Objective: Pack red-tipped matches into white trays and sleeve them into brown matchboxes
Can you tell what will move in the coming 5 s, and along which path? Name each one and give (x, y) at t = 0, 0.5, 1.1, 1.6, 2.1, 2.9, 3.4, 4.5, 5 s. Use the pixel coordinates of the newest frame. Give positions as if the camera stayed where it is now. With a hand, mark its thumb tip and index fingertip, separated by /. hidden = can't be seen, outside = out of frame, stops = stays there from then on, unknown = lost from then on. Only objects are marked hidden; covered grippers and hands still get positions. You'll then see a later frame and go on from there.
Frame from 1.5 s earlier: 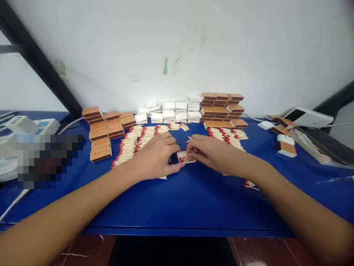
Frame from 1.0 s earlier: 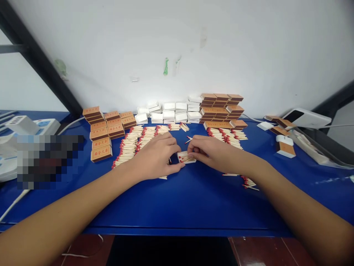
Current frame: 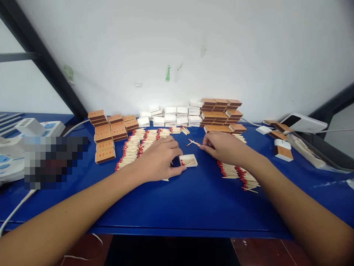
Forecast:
red-tipped match: (197, 145) (198, 147) (197, 148) (195, 152) (194, 153) hidden hidden hidden hidden
red-tipped match: (190, 143) (190, 143) (190, 143) (190, 143) (190, 143) (190, 143) (190, 143) (188, 153) (187, 159)
right hand: (201, 145)/(206, 148) (203, 147)/(209, 151) (201, 149)/(206, 152) (203, 154)/(208, 157) (197, 152)/(201, 155) (193, 144)/(191, 140) (190, 143)/(191, 146) (193, 149)/(196, 153) (191, 157)/(191, 160)

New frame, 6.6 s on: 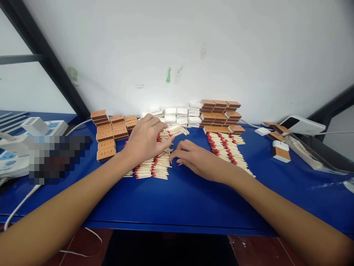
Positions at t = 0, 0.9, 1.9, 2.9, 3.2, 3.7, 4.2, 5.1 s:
white matchbox tray: (175, 130) (176, 133) (183, 151) (184, 156) (183, 157) (184, 158) (185, 158) (182, 156)
red-tipped match: (175, 160) (184, 163) (185, 149) hidden hidden hidden hidden hidden
small bunch of red-tipped matches: (185, 132) (185, 132) (185, 132) (182, 129) (182, 129) (188, 140) stops
red-tipped match: hidden hidden hidden hidden hidden hidden (191, 148) (182, 155)
left hand: (172, 135)/(168, 131) (173, 139)/(169, 134) (181, 157)/(176, 152) (182, 162)/(175, 158) stops
right hand: (180, 160)/(171, 164) (182, 156)/(182, 161) (190, 145)/(191, 150) (183, 130)/(191, 132) (184, 132)/(188, 133) (189, 135)/(192, 136) (187, 131)/(186, 131) (188, 155)/(188, 156)

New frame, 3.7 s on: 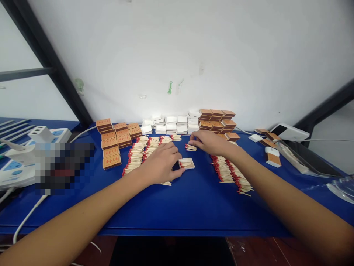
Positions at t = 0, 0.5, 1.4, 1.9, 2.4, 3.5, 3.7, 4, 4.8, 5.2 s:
red-tipped match: hidden (192, 155) (185, 161) (185, 162) hidden hidden hidden hidden hidden hidden
red-tipped match: hidden hidden hidden hidden (193, 155) (186, 160) (185, 162) hidden hidden hidden
right hand: (190, 142)/(192, 143) (187, 137)/(187, 138) (189, 161)/(190, 162) (191, 160)/(192, 163) (196, 153)/(197, 153) (192, 156)/(194, 160) (188, 158)/(191, 161) (194, 148)/(193, 149) (194, 149)/(193, 151) (193, 153)/(195, 156)

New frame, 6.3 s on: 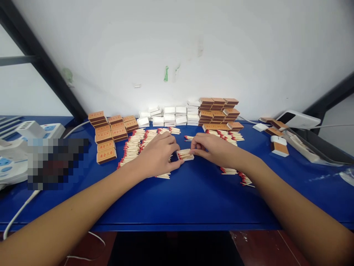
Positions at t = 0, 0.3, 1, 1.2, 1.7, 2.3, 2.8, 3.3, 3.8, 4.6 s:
red-tipped match: hidden hidden (189, 144) (187, 146) (184, 154) hidden hidden hidden hidden hidden
right hand: (190, 149)/(195, 153) (190, 146)/(194, 149) (194, 141)/(195, 144) (194, 142)/(193, 146) (189, 153)/(190, 157) (195, 140)/(192, 141) (195, 140)/(194, 140) (195, 140)/(195, 142) (193, 144)/(195, 147) (196, 140)/(193, 139)

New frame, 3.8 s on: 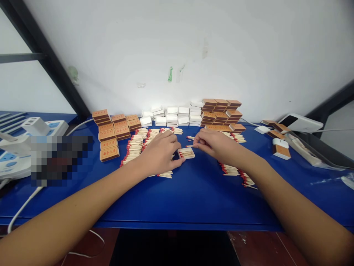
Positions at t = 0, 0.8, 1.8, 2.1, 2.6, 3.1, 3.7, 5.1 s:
red-tipped match: hidden hidden (194, 141) (194, 142) (188, 149) (187, 153) (187, 153) hidden
right hand: (196, 144)/(197, 147) (198, 140)/(195, 139) (199, 141)/(199, 143) (199, 141)/(200, 145) (194, 146)/(195, 151) (189, 149)/(192, 152) (190, 149)/(191, 153) (193, 147)/(195, 150)

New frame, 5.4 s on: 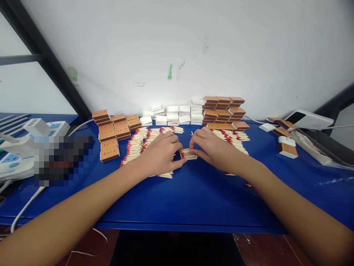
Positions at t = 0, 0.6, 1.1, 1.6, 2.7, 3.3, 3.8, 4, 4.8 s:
white matchbox tray: (189, 154) (188, 155) (188, 155) (189, 155) (189, 153) (188, 154) (188, 153) (188, 154) (179, 133)
red-tipped match: (192, 134) (192, 134) (192, 134) (192, 134) (190, 145) (194, 142) (196, 139) (197, 138) (177, 170)
left hand: (186, 160)/(181, 155) (187, 160)/(181, 155) (187, 161)/(182, 156) (187, 161)/(183, 153) (186, 159)/(182, 153) (186, 158)/(182, 152) (186, 159)/(182, 153) (186, 159)/(182, 153) (175, 138)/(172, 133)
right hand: (190, 149)/(192, 153) (187, 151)/(186, 153) (186, 152)/(186, 154) (194, 138)/(195, 141) (192, 142)/(193, 148) (191, 148)/(191, 151) (193, 141)/(194, 143) (199, 139)/(201, 140) (183, 169)/(187, 173)

